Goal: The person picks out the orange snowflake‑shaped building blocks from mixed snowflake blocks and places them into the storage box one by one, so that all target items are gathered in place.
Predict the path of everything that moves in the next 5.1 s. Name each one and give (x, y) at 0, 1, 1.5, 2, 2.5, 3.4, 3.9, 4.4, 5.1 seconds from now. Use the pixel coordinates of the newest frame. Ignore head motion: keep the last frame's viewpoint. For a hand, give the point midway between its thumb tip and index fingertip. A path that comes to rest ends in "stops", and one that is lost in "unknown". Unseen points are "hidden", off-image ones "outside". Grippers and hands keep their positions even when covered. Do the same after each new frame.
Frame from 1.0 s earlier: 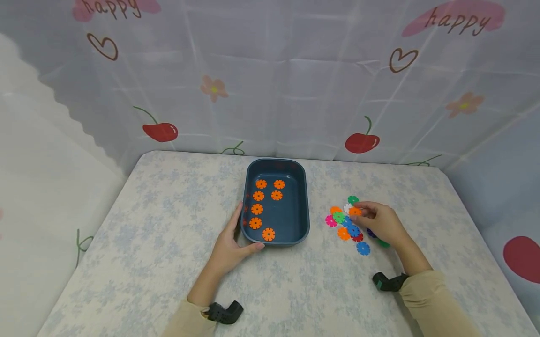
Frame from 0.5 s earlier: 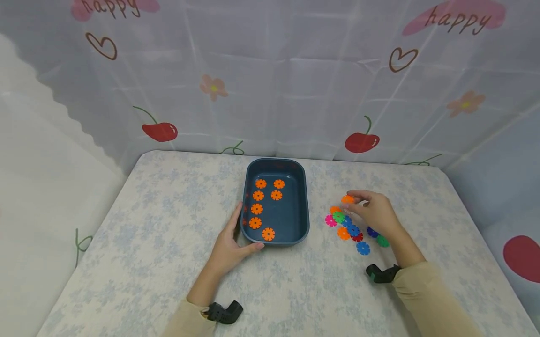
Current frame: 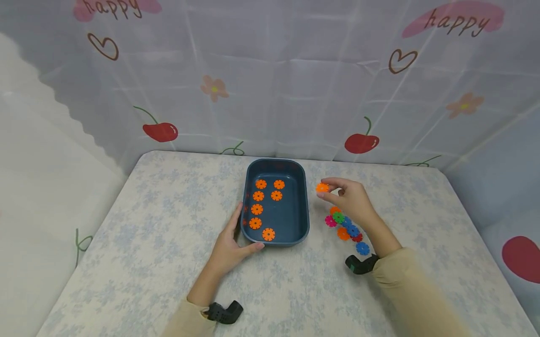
orange snowflake block: (322, 188) (279, 200) (275, 205) stops
right hand: (322, 189) (277, 202) (272, 207) (272, 209) (274, 210) (273, 210) (272, 203) (314, 181) (339, 207)

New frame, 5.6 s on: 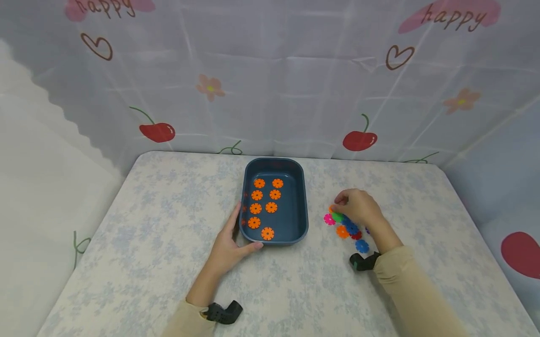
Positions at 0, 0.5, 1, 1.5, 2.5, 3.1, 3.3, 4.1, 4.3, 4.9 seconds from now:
orange snowflake block: (334, 209) (334, 209) (333, 207) (332, 200) (332, 202) (329, 193) (322, 190) (288, 206) (285, 211) (280, 217)
right hand: (337, 207) (337, 212) (336, 209) (335, 201) (333, 204) (329, 194) (322, 191) (287, 207) (284, 213) (280, 222)

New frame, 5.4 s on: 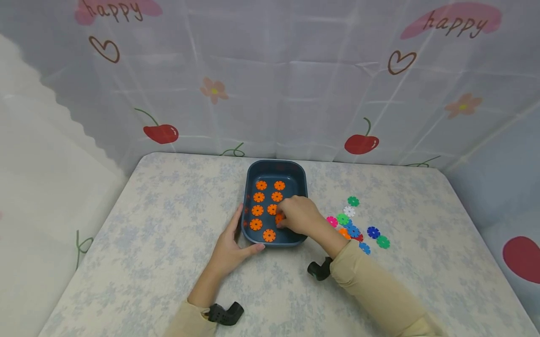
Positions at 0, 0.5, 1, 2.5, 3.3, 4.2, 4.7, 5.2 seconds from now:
orange snowflake block: (344, 233) (344, 233) (344, 233) (345, 234) (344, 233) (341, 235) (341, 234) (341, 222)
right hand: (279, 223) (282, 226) (279, 225) (347, 238) (345, 236) (341, 238) (339, 235) (340, 224)

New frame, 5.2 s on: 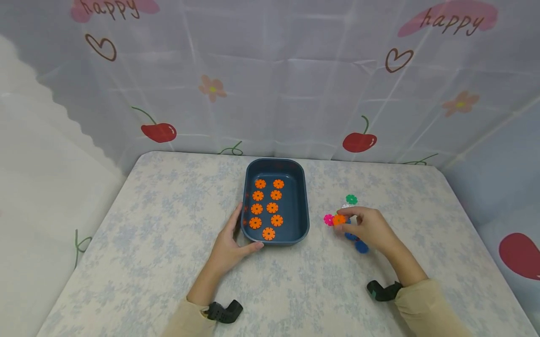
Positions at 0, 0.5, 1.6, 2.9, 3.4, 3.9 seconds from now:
orange snowflake block: (339, 220) (316, 199) (286, 204) stops
right hand: (338, 222) (316, 201) (284, 209) (286, 209) (286, 195) (322, 182)

